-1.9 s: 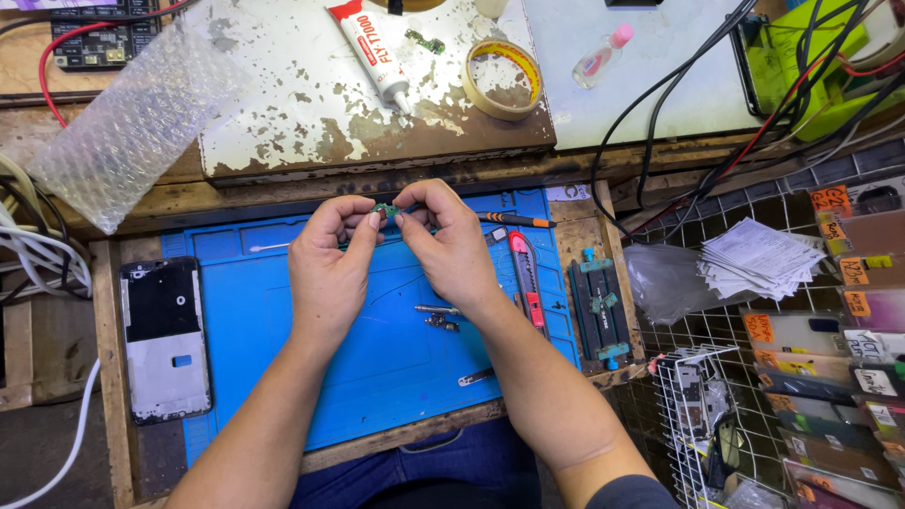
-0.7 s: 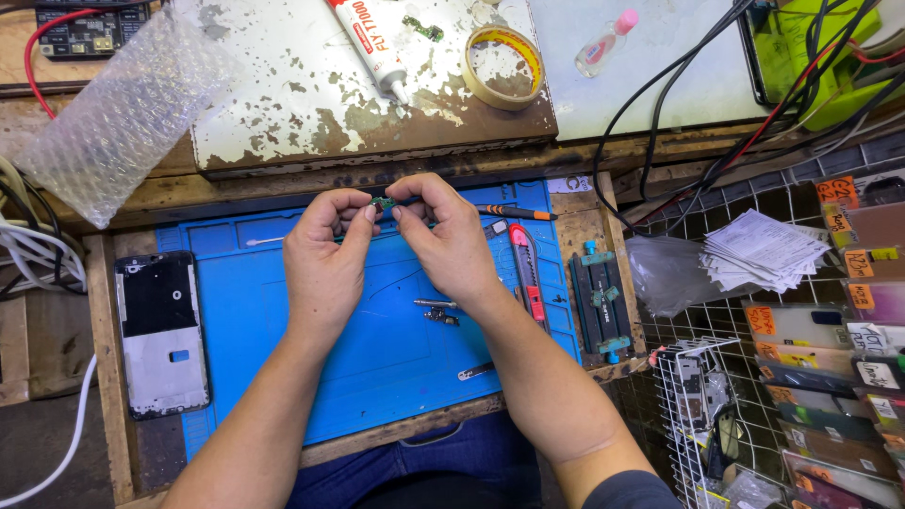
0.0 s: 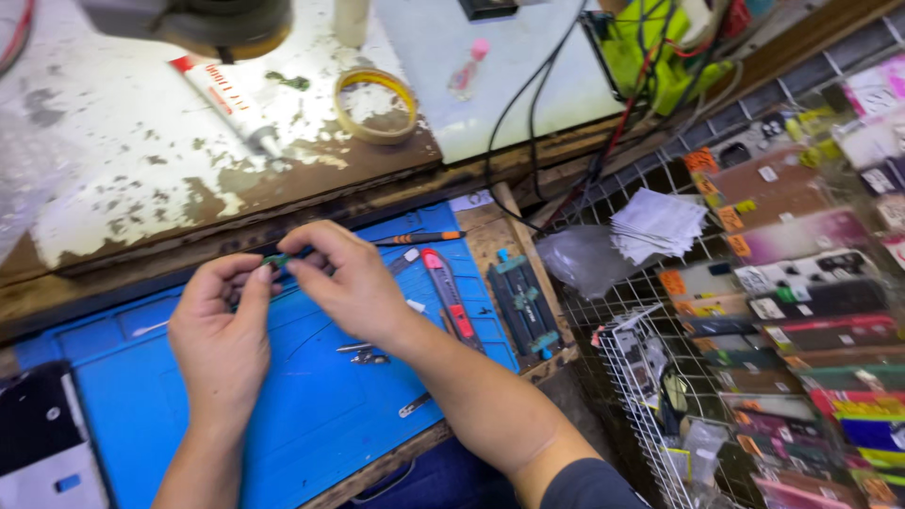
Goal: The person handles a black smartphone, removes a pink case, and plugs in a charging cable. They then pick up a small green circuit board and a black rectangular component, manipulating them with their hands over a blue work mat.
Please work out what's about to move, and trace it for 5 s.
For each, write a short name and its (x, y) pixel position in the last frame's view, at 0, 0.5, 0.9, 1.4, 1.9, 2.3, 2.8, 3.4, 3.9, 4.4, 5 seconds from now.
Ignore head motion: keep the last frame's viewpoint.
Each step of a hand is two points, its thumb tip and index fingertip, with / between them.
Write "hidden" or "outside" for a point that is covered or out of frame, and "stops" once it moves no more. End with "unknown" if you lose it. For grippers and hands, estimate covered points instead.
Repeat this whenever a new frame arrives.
right hand: (294, 266)/(288, 245) (303, 262)/(298, 244) (312, 259)/(306, 240) (305, 269)/(300, 247) (297, 266)/(293, 245) (303, 264)/(298, 247) (310, 259)/(300, 249) (308, 273)/(299, 262) stops

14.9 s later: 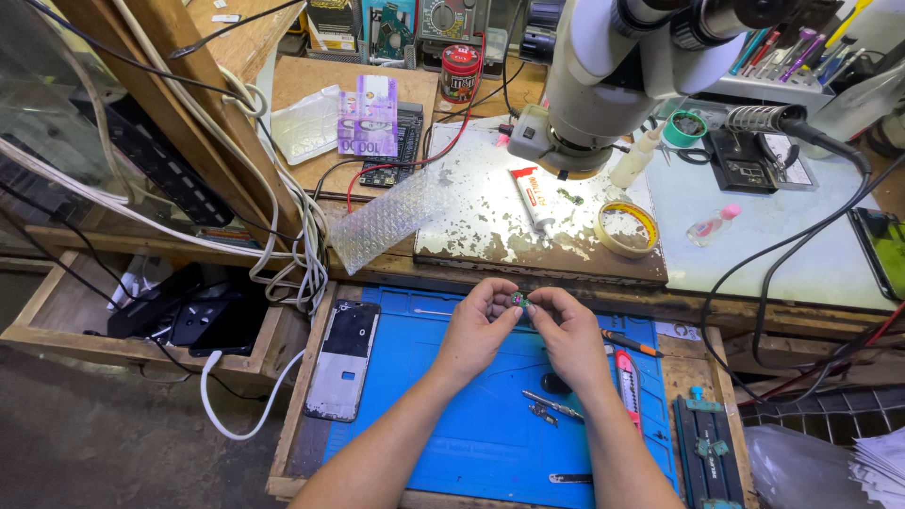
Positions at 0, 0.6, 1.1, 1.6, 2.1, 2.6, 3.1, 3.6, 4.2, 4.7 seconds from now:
small green circuit board: (519, 300) (517, 301) (517, 303) (515, 300) (531, 314) stops

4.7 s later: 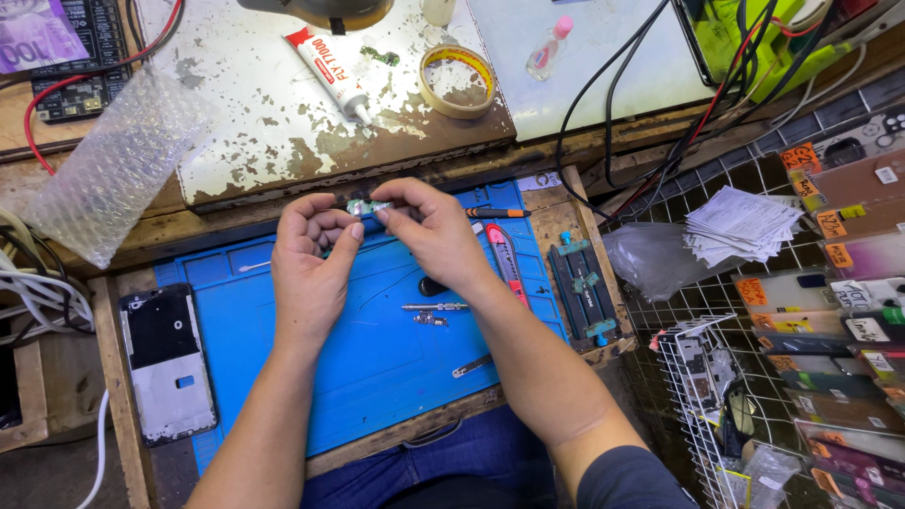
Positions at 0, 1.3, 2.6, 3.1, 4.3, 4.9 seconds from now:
small green circuit board: (368, 206) (436, 163) (411, 209) (412, 215) stops
black and red oval casing: (431, 286) (393, 240) (360, 222) stops
left hand: (356, 227)/(337, 202) (382, 235)/(388, 221) (340, 223)/(356, 193) stops
right hand: (381, 213)/(373, 195) (456, 165)/(445, 157) (386, 214)/(383, 203) (381, 225)/(379, 210) stops

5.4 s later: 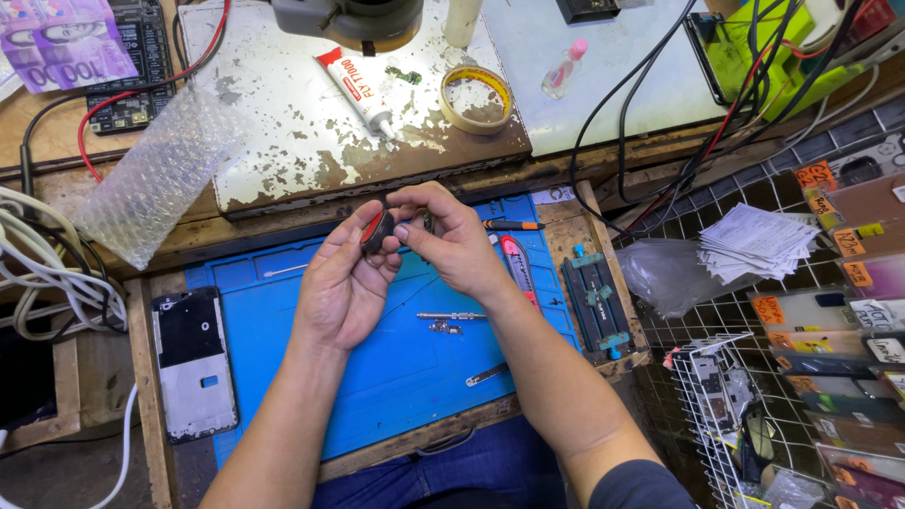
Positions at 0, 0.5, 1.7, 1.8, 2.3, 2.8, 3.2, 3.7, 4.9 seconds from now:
left hand: (353, 228)/(375, 206) (358, 227)/(378, 224) (373, 235)/(363, 195) (373, 236)/(363, 196) (377, 235)/(361, 197) (378, 234)/(361, 200) (378, 234)/(362, 202) (375, 233)/(356, 206) (381, 239)/(363, 206)
right hand: (400, 231)/(393, 207) (395, 236)/(392, 233) (396, 234)/(390, 231) (395, 236)/(389, 230) (394, 235)/(389, 227) (395, 232)/(390, 227) (398, 230)/(392, 227) (395, 238)/(390, 218) (392, 241)/(383, 203)

